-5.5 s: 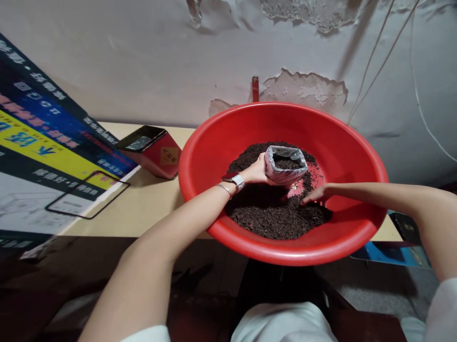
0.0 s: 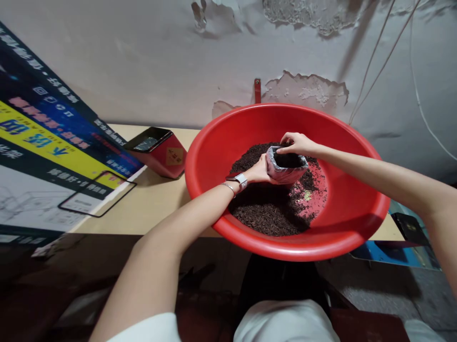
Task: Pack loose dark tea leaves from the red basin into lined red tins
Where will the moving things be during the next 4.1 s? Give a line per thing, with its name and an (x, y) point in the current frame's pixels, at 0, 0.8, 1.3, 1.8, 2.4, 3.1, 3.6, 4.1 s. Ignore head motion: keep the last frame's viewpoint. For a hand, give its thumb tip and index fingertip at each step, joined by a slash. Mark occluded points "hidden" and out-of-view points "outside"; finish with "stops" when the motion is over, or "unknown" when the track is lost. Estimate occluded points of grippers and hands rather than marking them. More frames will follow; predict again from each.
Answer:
red tea tin: (286, 168) (285, 168) (284, 168) (284, 168) (285, 168) (286, 167) (369, 126) (436, 201)
clear plastic liner bag: (286, 164) (285, 164) (284, 163) (284, 164) (284, 164) (285, 161) (366, 109) (431, 186)
right hand: (278, 151)/(281, 146) (288, 159)/(282, 155) (308, 143)/(310, 139) (295, 141)/(293, 142) (301, 157)/(302, 166) (300, 151)/(299, 154) (396, 107)/(391, 120) outside

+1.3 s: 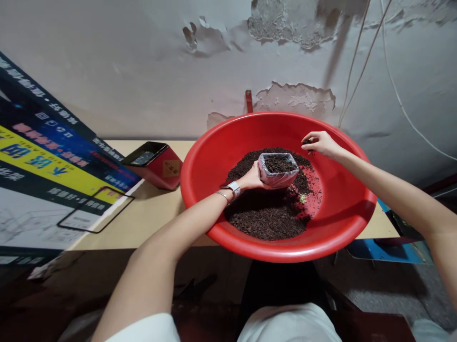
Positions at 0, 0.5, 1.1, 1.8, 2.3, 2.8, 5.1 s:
red tea tin: (278, 173) (277, 173) (278, 173) (279, 172) (351, 130) (424, 196) (394, 214)
clear plastic liner bag: (278, 168) (277, 169) (278, 169) (278, 166) (347, 114) (418, 181) (390, 196)
left hand: (272, 189)/(266, 160) (272, 189)/(266, 160) (275, 189)/(267, 161) (263, 171)/(257, 165) (309, 112)/(305, 118) (423, 263)/(408, 234) (405, 178)/(398, 171)
right hand: (298, 148)/(300, 144) (286, 147)/(284, 148) (293, 162)/(295, 170) (292, 156)/(292, 159) (374, 111)/(371, 123) (452, 179)/outside (414, 189)/(418, 188)

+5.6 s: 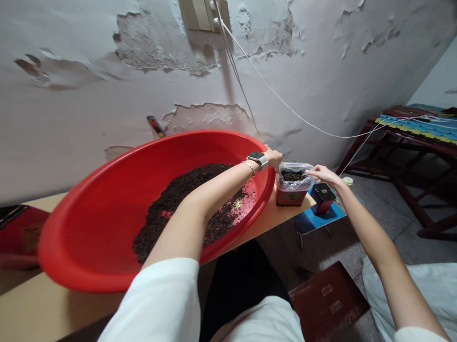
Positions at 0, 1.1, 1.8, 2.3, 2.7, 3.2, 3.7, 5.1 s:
black tin lid: hidden hidden hidden hidden hidden hidden (304, 163) (297, 176)
clear plastic liner bag: (295, 176) (296, 167) (292, 171) (296, 176) (298, 177) (301, 179) (293, 177) hidden
left hand: (278, 174)/(278, 170) (280, 157)/(282, 158) (295, 182)/(294, 183) (292, 185)/(293, 174) (295, 191)/(302, 177) (296, 193)/(301, 184) (283, 151)/(281, 154) (282, 188)/(293, 176)
right hand: (305, 172)/(311, 174) (310, 168)/(312, 162) (294, 167)/(294, 161) (304, 175)/(299, 177) (300, 172)/(300, 172) unknown

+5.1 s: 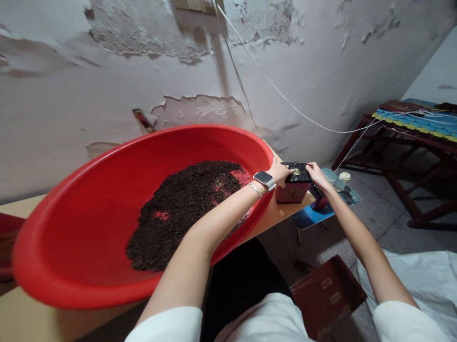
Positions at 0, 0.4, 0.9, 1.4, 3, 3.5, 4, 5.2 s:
red tea tin: (293, 187) (294, 187) (293, 187) (352, 189) hidden hidden hidden hidden
black tin lid: (297, 173) (296, 173) (297, 174) (373, 187) hidden hidden hidden hidden
red tea tin: (9, 245) (9, 245) (9, 245) (9, 245) (9, 245) outside outside (200, 188)
black tin lid: outside outside outside outside outside outside outside (276, 133)
left hand: (283, 186)/(294, 173) (286, 177)/(287, 170) (284, 180)/(283, 171) (266, 207)/(272, 191) outside outside outside (165, 207)/(177, 209)
right hand: (306, 166)/(305, 164) (303, 173)/(301, 162) (297, 190)/(306, 162) (353, 195)/(382, 191) unknown

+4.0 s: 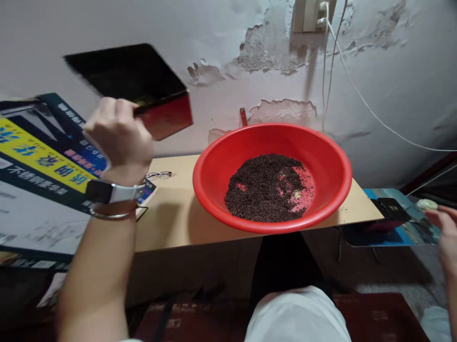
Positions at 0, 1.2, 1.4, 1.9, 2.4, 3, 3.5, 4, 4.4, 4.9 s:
red tea tin: (146, 99) (281, 170) (275, 167) (286, 156) (384, 201) (381, 207) (381, 204) (372, 201) (375, 202) (371, 198)
black tin lid: (127, 76) (375, 134) (385, 171) hidden hidden (347, 174) stops
clear plastic liner bag: hidden (282, 166) (279, 163) (300, 153) (392, 182) (374, 201) (381, 195) (368, 186) (375, 189) (372, 189)
left hand: (145, 122)/(139, 110) (266, 176)/(270, 181) (266, 173)/(266, 176) (285, 168)/(286, 171) (345, 226)/(375, 226) (364, 219)/(367, 223) (365, 207)/(366, 209) (364, 195)/(371, 185) (374, 199)/(373, 191) (368, 201)/(366, 197)
right hand: (426, 199)/(427, 197) (405, 153)/(406, 147) (389, 183)/(389, 182) unknown

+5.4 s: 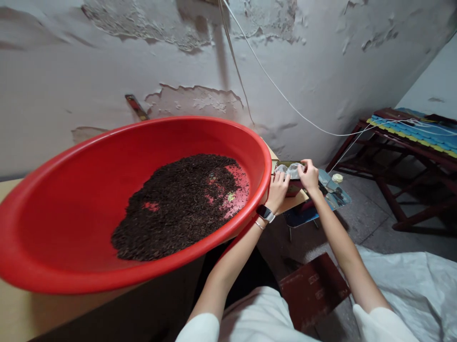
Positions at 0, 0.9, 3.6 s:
clear plastic liner bag: (288, 171) (296, 166) (295, 173)
left hand: (286, 181)/(287, 176) (294, 168)/(295, 169) (294, 190)/(278, 168)
right hand: (299, 165)/(299, 162) (311, 163)/(304, 163) (311, 174)/(304, 165)

